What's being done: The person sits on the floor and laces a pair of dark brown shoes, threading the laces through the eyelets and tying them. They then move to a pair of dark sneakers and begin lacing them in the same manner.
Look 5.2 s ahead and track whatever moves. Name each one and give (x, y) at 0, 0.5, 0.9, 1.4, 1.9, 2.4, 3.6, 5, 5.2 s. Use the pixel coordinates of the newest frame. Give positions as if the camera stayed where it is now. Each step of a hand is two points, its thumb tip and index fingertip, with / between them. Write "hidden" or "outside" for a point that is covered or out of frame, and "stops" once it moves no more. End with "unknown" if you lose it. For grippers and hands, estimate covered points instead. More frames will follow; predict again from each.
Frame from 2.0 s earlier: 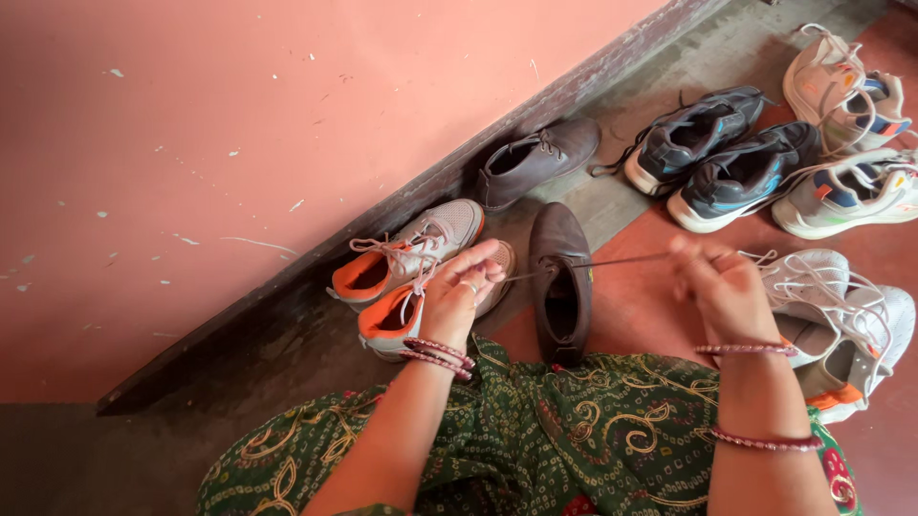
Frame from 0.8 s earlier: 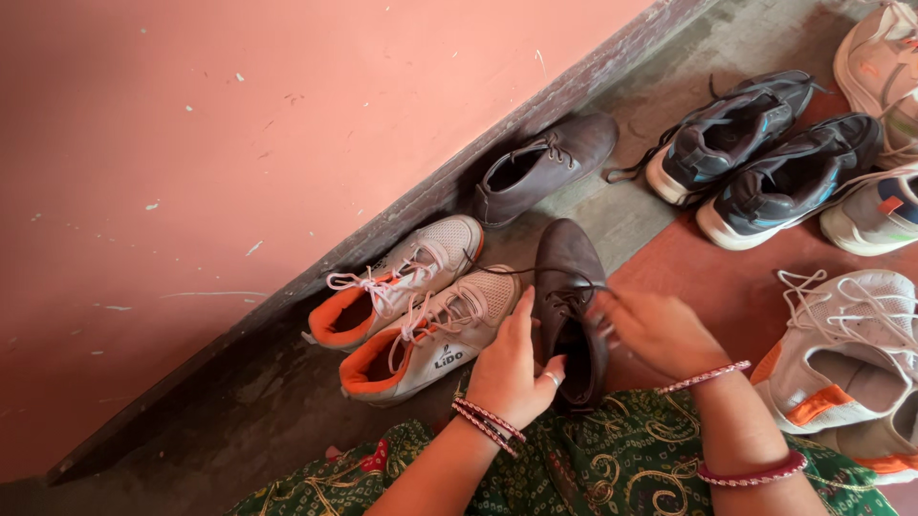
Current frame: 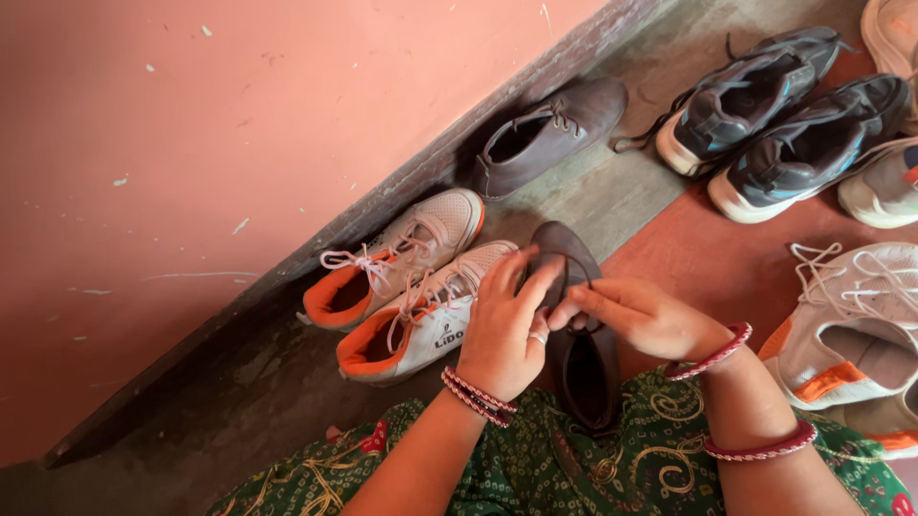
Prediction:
dark brown leather shoe: (577, 324) (576, 330) (573, 324) (574, 324) (574, 324) (563, 309) (567, 315) (571, 334) (570, 334)
left hand: (537, 316)/(551, 271) (545, 309)/(551, 305) (550, 343)/(578, 314) (542, 318)/(556, 293) (545, 319)/(551, 308) (555, 311)/(550, 303) (522, 290)/(522, 294) (528, 295)/(547, 284) (491, 279)/(510, 283)
right hand: (584, 297)/(562, 317) (601, 269)/(581, 306) (615, 237)/(587, 266) (582, 270)/(562, 298) (601, 256)/(581, 287) (604, 221)/(571, 245) (591, 306)/(580, 289) (565, 310)/(559, 309) (568, 307)/(555, 313)

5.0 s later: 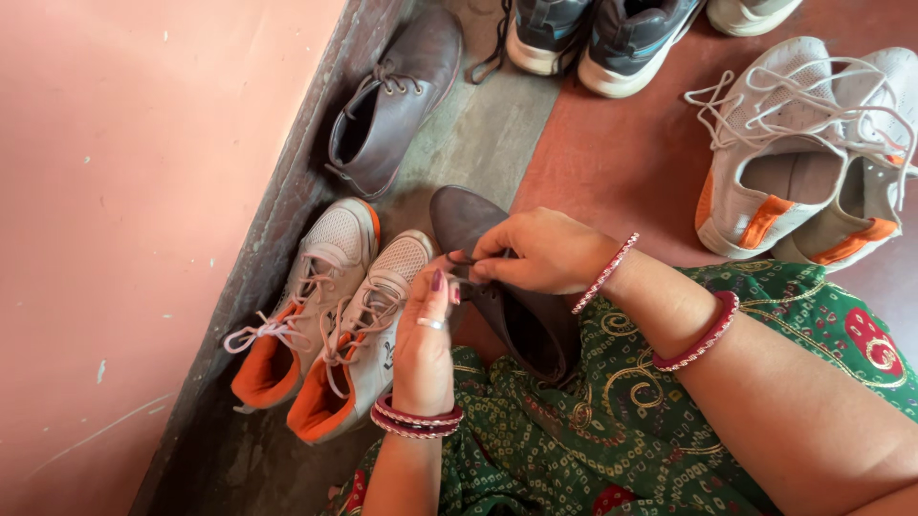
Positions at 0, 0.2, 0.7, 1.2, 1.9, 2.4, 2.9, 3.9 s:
dark brown leather shoe: (503, 290) (506, 288) (507, 287) (506, 285) (509, 288) (516, 289) (519, 286) (505, 256)
left hand: (433, 284)/(453, 258) (397, 284)/(419, 275) (477, 288)/(465, 267) (476, 289)/(476, 270) (476, 293)/(484, 287) (465, 291)/(475, 282) (467, 286)/(477, 276) (393, 258)/(385, 238)
right hand: (482, 274)/(482, 272) (486, 268)/(482, 276) (492, 276)/(484, 269) (489, 289)/(488, 287) (485, 262)/(474, 245) (498, 284)/(504, 265) (494, 272)/(499, 261) (523, 244)/(542, 242)

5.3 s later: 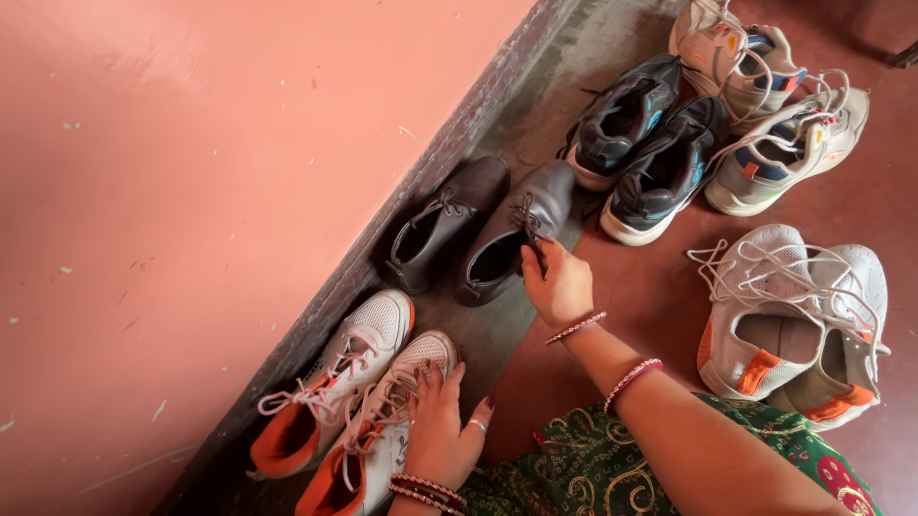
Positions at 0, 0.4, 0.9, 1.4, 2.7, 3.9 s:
dark brown leather shoe: (518, 232) (501, 258) (491, 274) (491, 274) (462, 352) (410, 368)
dark brown leather shoe: (446, 222) (446, 222) (446, 222) (446, 222) (400, 300) (378, 306)
grey sneaker with orange lining: (333, 383) (333, 383) (333, 383) (373, 367) (249, 484) (249, 484)
grey sneaker with orange lining: (377, 429) (377, 429) (377, 429) (426, 415) outside outside
black and blue sneaker: (624, 120) (624, 120) (624, 120) (624, 120) (624, 120) (548, 239)
black and blue sneaker: (664, 171) (664, 171) (664, 171) (664, 171) (664, 171) (654, 308)
left hand: (486, 403)/(453, 369) (493, 412)/(454, 364) (428, 403)/(414, 360) (347, 459)/(344, 441) (388, 415)/(385, 362) (518, 421)/(513, 336)
right hand: (525, 247)/(533, 252) (500, 274)/(510, 277) (479, 303)/(484, 276) (471, 368)/(461, 346) (408, 365)/(402, 327) (598, 353)/(593, 287)

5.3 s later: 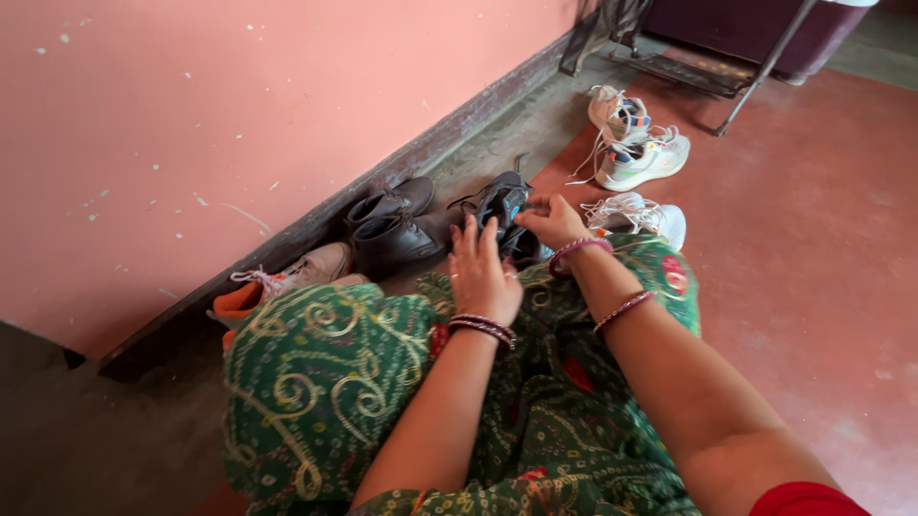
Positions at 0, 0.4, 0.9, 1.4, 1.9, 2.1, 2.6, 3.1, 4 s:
black and blue sneaker: (534, 244) (521, 249) (540, 228) (533, 214) (531, 203) (532, 207) (529, 191) stops
black shoelace: hidden hidden hidden hidden hidden hidden (547, 210) (509, 202) (474, 180)
left hand: (508, 265)/(490, 220) (525, 269)/(494, 224) (497, 281)/(495, 237) (496, 255)/(499, 222) (494, 256)/(504, 223) (495, 243)/(504, 225) (493, 222)/(494, 212) (517, 204)/(511, 182) (436, 166)/(423, 169)
right hand: (519, 218)/(535, 202) (508, 225)/(514, 207) (541, 260)/(550, 250) (543, 241)/(556, 233) (537, 233)/(556, 216) (532, 229)/(557, 218) (541, 209)/(546, 207) (514, 201)/(509, 206) (557, 175)/(547, 177)

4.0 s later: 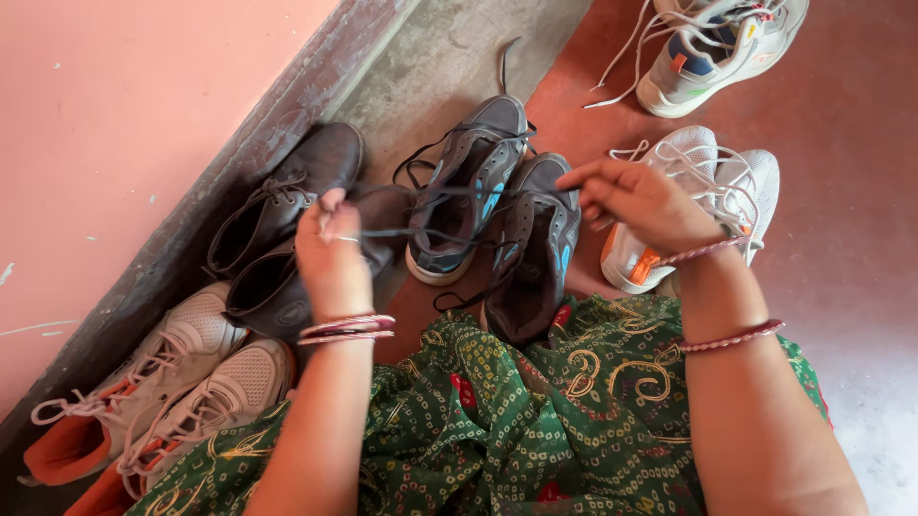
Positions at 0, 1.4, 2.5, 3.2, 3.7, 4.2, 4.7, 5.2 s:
black and blue sneaker: (532, 248) (527, 241) (516, 234) (526, 232) stops
black shoelace: (423, 215) (548, 257) (547, 242) (557, 249) (553, 257) (553, 260) (549, 260) (543, 257)
left hand: (344, 201)/(322, 198) (530, 265)/(532, 262) (544, 249)/(541, 242) (556, 281)/(524, 233) (545, 277)/(492, 213) (545, 275)/(490, 212) (531, 267)/(478, 203) (525, 269)/(474, 194)
right hand: (583, 190)/(561, 187) (572, 270)/(565, 250) (565, 228)/(561, 228) (568, 258)/(566, 249) (559, 257)/(566, 252) (559, 261)/(569, 256) (553, 256)/(557, 242) (549, 264)/(554, 231)

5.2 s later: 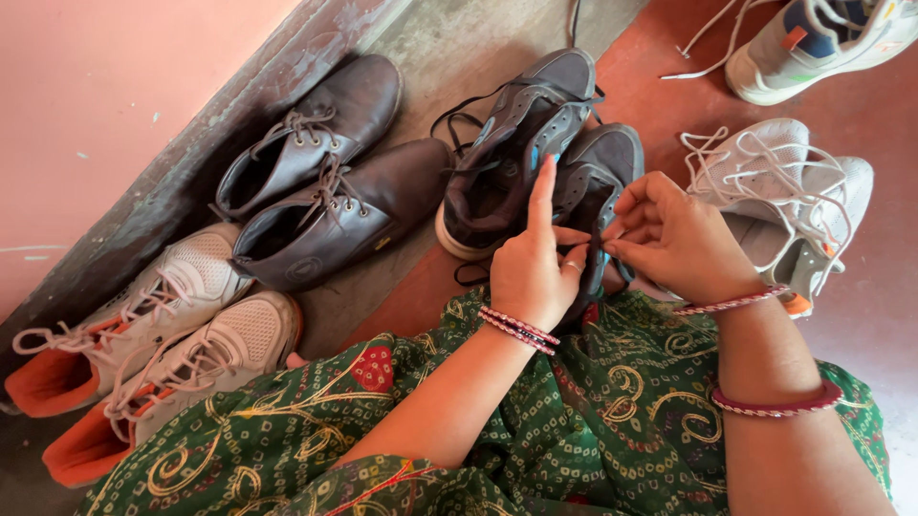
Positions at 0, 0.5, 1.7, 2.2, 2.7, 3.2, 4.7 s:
black and blue sneaker: (590, 215) (588, 224) (589, 210) (592, 212) (593, 210) (596, 210) (575, 229)
black shoelace: (602, 241) (575, 241) (717, 181) (608, 219) (672, 167) (776, 187) (613, 208)
left hand: (582, 252)/(541, 157) (561, 225)/(568, 126) (592, 272)/(587, 259) (604, 274)/(586, 249) (619, 300)/(576, 254) (611, 297)/(573, 250) (517, 215)/(456, 136)
right hand: (609, 250)/(621, 213) (594, 267)/(582, 240) (892, 97)/(873, 111) (619, 229)/(636, 212) (727, 130)/(714, 143) (912, 115)/(894, 112) (616, 207)/(622, 200)

